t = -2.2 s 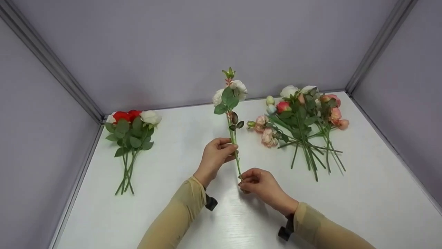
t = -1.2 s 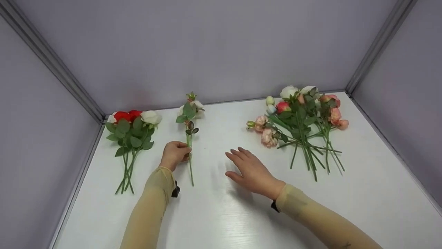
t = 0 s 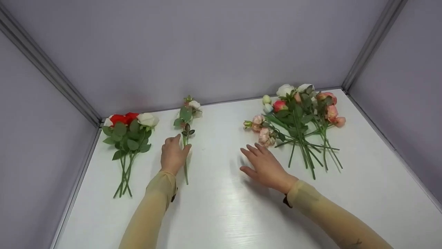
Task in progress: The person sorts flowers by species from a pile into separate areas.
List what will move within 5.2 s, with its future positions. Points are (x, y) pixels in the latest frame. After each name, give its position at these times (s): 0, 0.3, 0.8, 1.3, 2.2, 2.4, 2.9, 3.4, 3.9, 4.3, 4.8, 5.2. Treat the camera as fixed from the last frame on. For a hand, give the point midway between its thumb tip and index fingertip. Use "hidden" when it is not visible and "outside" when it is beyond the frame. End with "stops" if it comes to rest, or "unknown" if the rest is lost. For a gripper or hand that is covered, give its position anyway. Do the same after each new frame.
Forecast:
white spray flower stem with green bud: (314, 112) (314, 112) (314, 112) (314, 112) (316, 113) (315, 113) (318, 112) (295, 107) (226, 115) (217, 120) (218, 120) (221, 120)
left hand: (187, 138) (214, 138) (277, 175) (304, 196) (301, 196) unknown
right hand: (243, 157) (272, 144) (332, 144) (335, 154) (329, 157) (327, 157) (330, 154) (301, 155) (247, 171) (234, 177) stops

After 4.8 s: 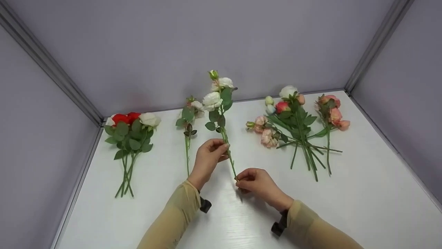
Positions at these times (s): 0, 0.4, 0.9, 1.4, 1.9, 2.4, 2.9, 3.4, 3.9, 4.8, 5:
white spray flower stem with green bud: (221, 120) (224, 120) (225, 121) (222, 121) (204, 120) (200, 124) stops
left hand: (228, 143) (230, 144) (230, 147) (226, 146) (207, 143) (200, 145) (199, 147) (201, 142) (233, 151) (298, 207) unknown
right hand: (237, 180) (235, 181) (234, 180) (230, 179) (228, 170) (226, 164) (227, 162) (233, 160) (271, 147) (324, 142) (327, 141)

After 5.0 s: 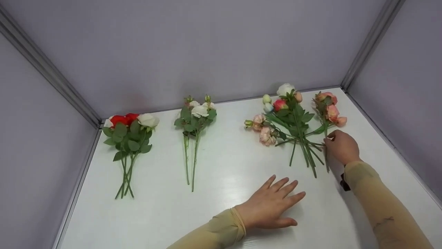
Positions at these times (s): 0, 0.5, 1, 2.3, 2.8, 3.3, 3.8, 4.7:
coral pink spray flower stem: (326, 120) (323, 120) (329, 118) (230, 119) (223, 116) (229, 118) (229, 120) (220, 119)
right hand: (325, 138) (333, 143) (350, 143) (250, 152) (242, 170) (240, 173) (238, 179) (234, 174)

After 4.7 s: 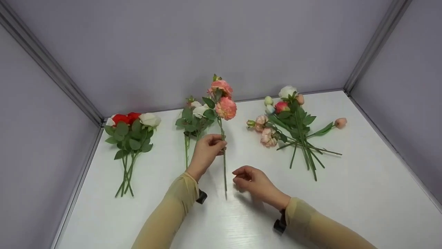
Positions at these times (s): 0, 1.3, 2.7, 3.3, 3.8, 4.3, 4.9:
coral pink spray flower stem: (220, 120) (193, 127) stops
single white rose: (297, 117) (297, 117) (297, 117) (300, 116) (310, 113) (274, 109) (251, 116)
left hand: (226, 139) (195, 143) (286, 198) (286, 197) (275, 178) (259, 163) (252, 169)

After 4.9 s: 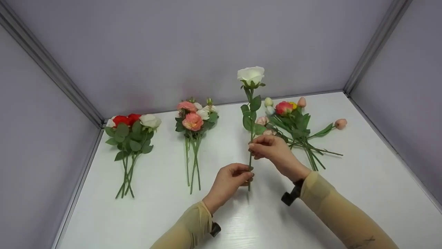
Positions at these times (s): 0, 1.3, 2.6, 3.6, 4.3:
single white rose: (251, 118) (202, 119) (139, 137) stops
left hand: (253, 170) (200, 163) (141, 169) (254, 180) (297, 199)
right hand: (250, 144) (217, 149) (193, 173) (289, 135) (306, 141)

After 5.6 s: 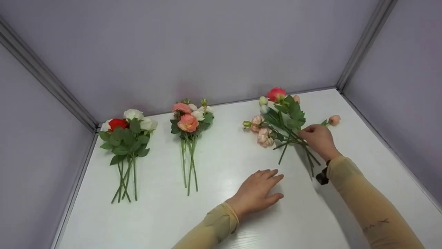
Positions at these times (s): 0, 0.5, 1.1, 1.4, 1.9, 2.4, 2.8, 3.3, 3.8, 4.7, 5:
single pink-red rose: (293, 120) (260, 120) (241, 126) (244, 127) (246, 128) (244, 127) (198, 123) (127, 142) stops
left hand: (283, 183) (264, 170) (249, 176) (249, 176) (248, 175) (244, 173) (200, 167) (140, 173) (139, 174) (208, 163) (254, 179)
right hand: (299, 133) (262, 138) (243, 145) (243, 146) (244, 146) (240, 146) (219, 151) (184, 170) (190, 175) (264, 139) (309, 141)

